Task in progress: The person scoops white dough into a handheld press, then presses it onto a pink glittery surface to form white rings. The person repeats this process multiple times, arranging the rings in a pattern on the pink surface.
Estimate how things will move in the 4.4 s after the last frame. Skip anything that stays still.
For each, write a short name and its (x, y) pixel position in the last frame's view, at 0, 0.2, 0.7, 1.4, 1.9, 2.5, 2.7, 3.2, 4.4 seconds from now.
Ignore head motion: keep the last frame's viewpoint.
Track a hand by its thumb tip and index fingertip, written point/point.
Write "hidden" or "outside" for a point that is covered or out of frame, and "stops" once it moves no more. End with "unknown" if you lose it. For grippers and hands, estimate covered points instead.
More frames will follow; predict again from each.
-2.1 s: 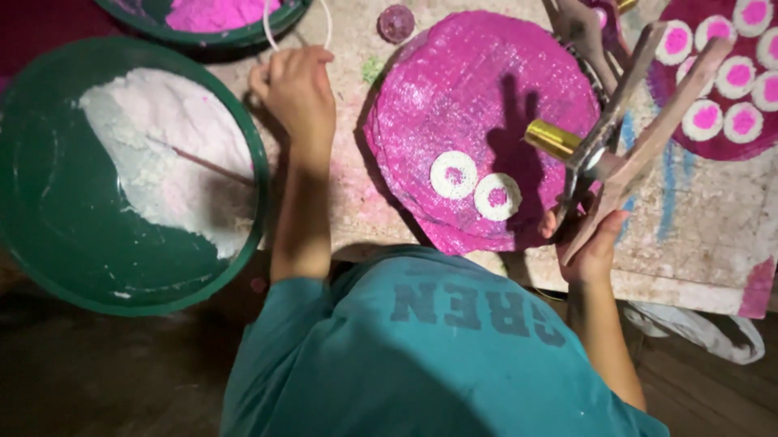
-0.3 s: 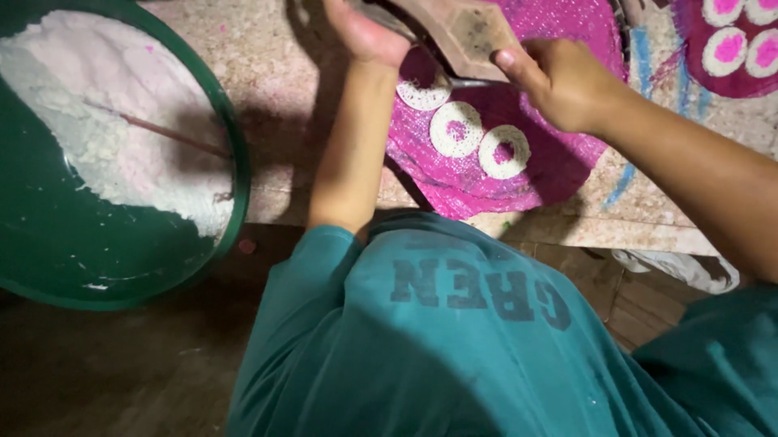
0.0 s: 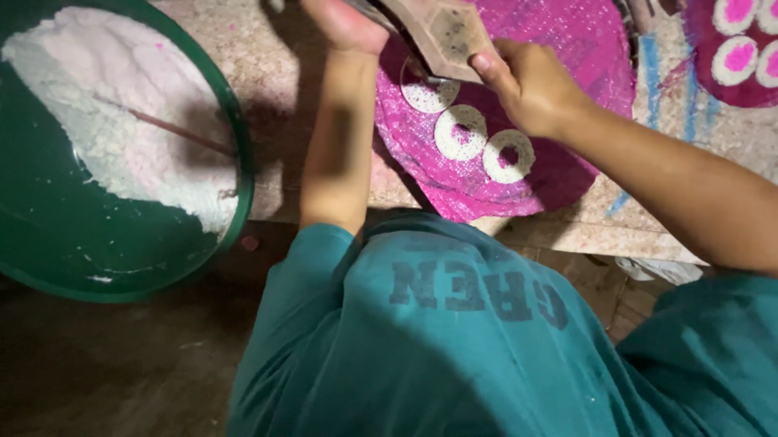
wooden dough press with brass nozzle: (442, 42) (441, 54) (583, 36) (619, 101) (453, 319) (142, 311) (109, 241) (12, 307) (101, 236)
white plastic ring mold: (429, 83) (429, 83) (429, 83) (454, 22) outside stops
wooden-handled dough knife: (176, 130) (176, 130) (176, 130) (176, 130) (176, 130) (158, 136) (153, 138) (139, 142) (56, 282)
right hand: (478, 55)/(489, 72) (477, 67)/(493, 101) (628, 47)/(599, 87) (617, 185)/(589, 167) (549, 359)/(519, 265) (207, 89)/(182, 94) (50, 134)/outside (168, 110)/(166, 103) (117, 257)/(74, 243)

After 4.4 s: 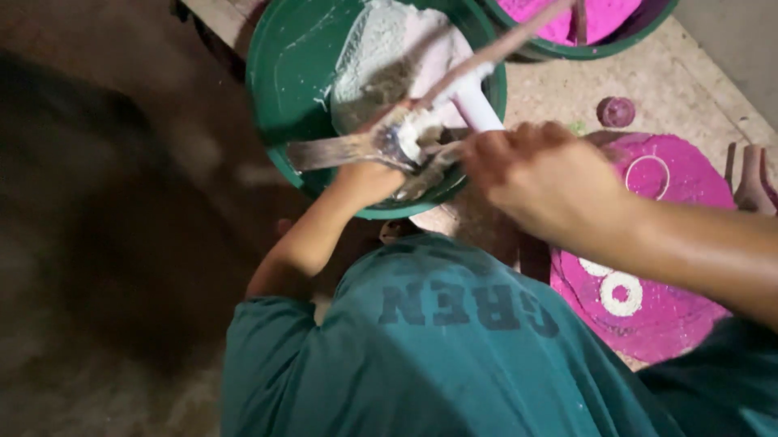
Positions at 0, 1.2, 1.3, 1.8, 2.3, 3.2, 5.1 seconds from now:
wooden dough press with brass nozzle: (395, 140) (405, 31) (369, 23) (529, 140) (601, 258) (703, 308) (642, 221)
round tray with glittery pink sheet: (650, 249) (650, 249) (650, 249) (650, 249) (650, 249) (610, 241) (669, 244)
wooden-handled dough knife: (447, 153) (473, 66) (454, 86) (451, 103) (449, 118) stops
left hand: (420, 148)/(425, 109) (422, 30)/outside (405, 10)/outside (509, 172)/(521, 169) (565, 257)/(586, 235) (559, 171)/(563, 140) unknown
right hand: (503, 174)/(490, 146) (486, 90)/(484, 53) (473, 115)/(466, 81) (708, 117)/(708, 34) (642, 297)/(728, 281) (661, 362)/(649, 308) (669, 246)/(634, 277)

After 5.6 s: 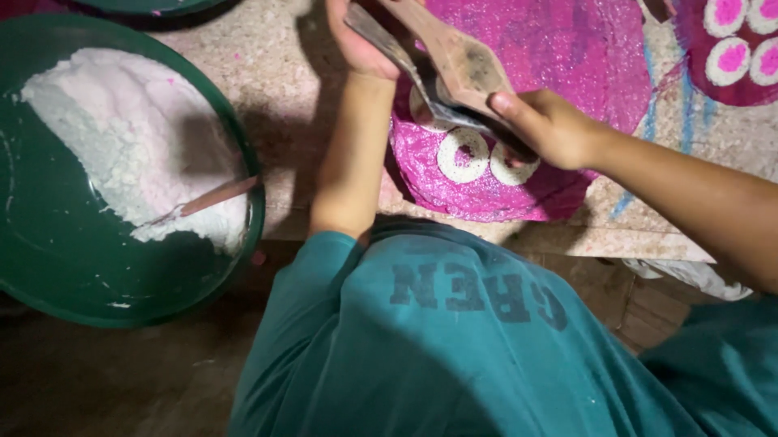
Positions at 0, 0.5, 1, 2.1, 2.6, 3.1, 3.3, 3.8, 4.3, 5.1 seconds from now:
wooden dough press with brass nozzle: (459, 75) (565, 31) (619, 34) (476, 12) outside (520, 8) outside (648, 55) (646, 81) (638, 98)
white plastic ring mold: (430, 104) (430, 104) (452, 61) (463, 39) (463, 39) (463, 39) (463, 39) (459, 36) (455, 40) (461, 36)
right hand: (498, 96)/(502, 136) (602, 60)/(570, 89) (674, 92)/(588, 92) (519, 22)/(521, 77) (528, 4)/(532, 35) (572, 13)/(576, 48) (680, 16)/(635, 57) (683, 107)/(614, 109) (678, 135)/(613, 124) (662, 147)/(606, 133)

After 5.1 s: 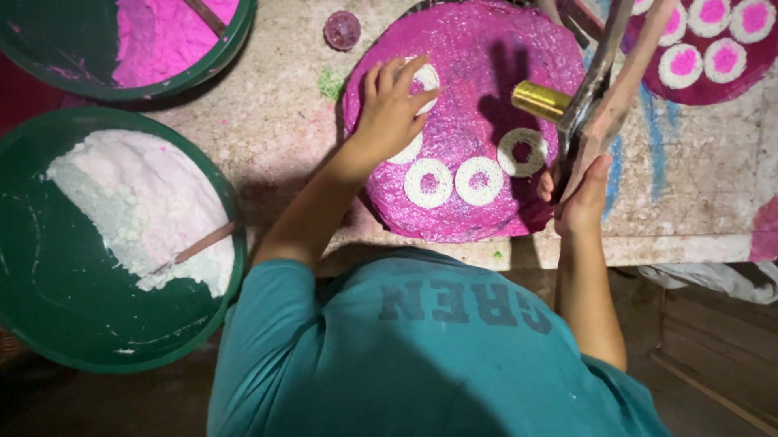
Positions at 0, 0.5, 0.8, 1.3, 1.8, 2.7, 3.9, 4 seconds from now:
wooden dough press with brass nozzle: (587, 119) (585, 122) (585, 122) (607, 125) (640, 127) (603, 161) stops
white plastic ring mold: (413, 86) (412, 88) (412, 84) (439, 48) (433, 72) (491, 159) (676, 167) (648, 154)
round tray with glittery pink sheet: (462, 121) (462, 121) (462, 121) (462, 121) (462, 121) (462, 121) (414, 105) (411, 108)
left hand: (425, 115)/(438, 91) (426, 110)/(439, 88) (430, 110)/(417, 56) (448, 86)/(430, 8) (438, 107)/(412, 18) (474, 180)/(492, 107) (349, 151)/(360, 138) (345, 152)/(354, 137)
right hand: (615, 159)/(566, 152) (612, 162)/(565, 152) (613, 165)/(567, 152) (625, 171)/(575, 157) (612, 171)/(608, 176) (500, 141)/(514, 132) (650, 158)/(682, 138) (633, 147)/(651, 130)

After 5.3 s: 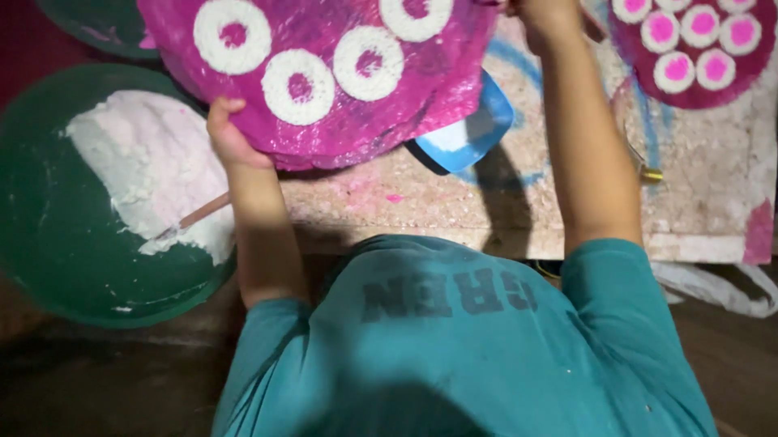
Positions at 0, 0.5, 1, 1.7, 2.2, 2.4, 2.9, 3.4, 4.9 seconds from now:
white plastic ring mold: hidden hidden (441, 117) (461, 112) (446, 129) (454, 111) (450, 98) (467, 72) (426, 73)
round tray with glittery pink sheet: (319, 36) (268, 41) (264, 29) (266, 27) (267, 25) (266, 25) (267, 22) (274, 10) (460, 107)
left hand: (238, 98)/(245, 62) (221, 104)/(234, 84) (214, 99)/(231, 67) (216, 97)/(233, 68) (217, 96)/(232, 66) (216, 98)/(232, 67) (217, 95)/(233, 67) (225, 93)/(243, 64) (341, 107)/(357, 94)

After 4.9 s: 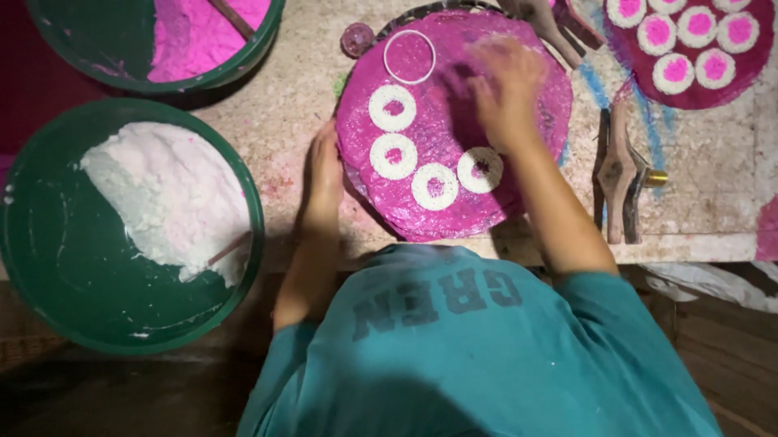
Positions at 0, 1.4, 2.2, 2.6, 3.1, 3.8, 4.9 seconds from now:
wooden dough press with brass nozzle: (621, 174) (312, 342) outside outside outside (152, 310) (41, 303)
round tray with glittery pink sheet: (452, 125) (433, 170) stops
wooden-handled dough knife: (229, 250) (229, 250) (229, 250) (146, 284) (155, 227) (184, 244) (166, 245)
left hand: (334, 131)/(349, 117) (289, 377)/(307, 324) (72, 375)/(90, 351) (54, 368)/(29, 376) (54, 361)/(47, 365) (192, 281)/(128, 266) (98, 231)/(28, 219)
right hand: (481, 85)/(487, 59) (342, 364)/(331, 310) unknown

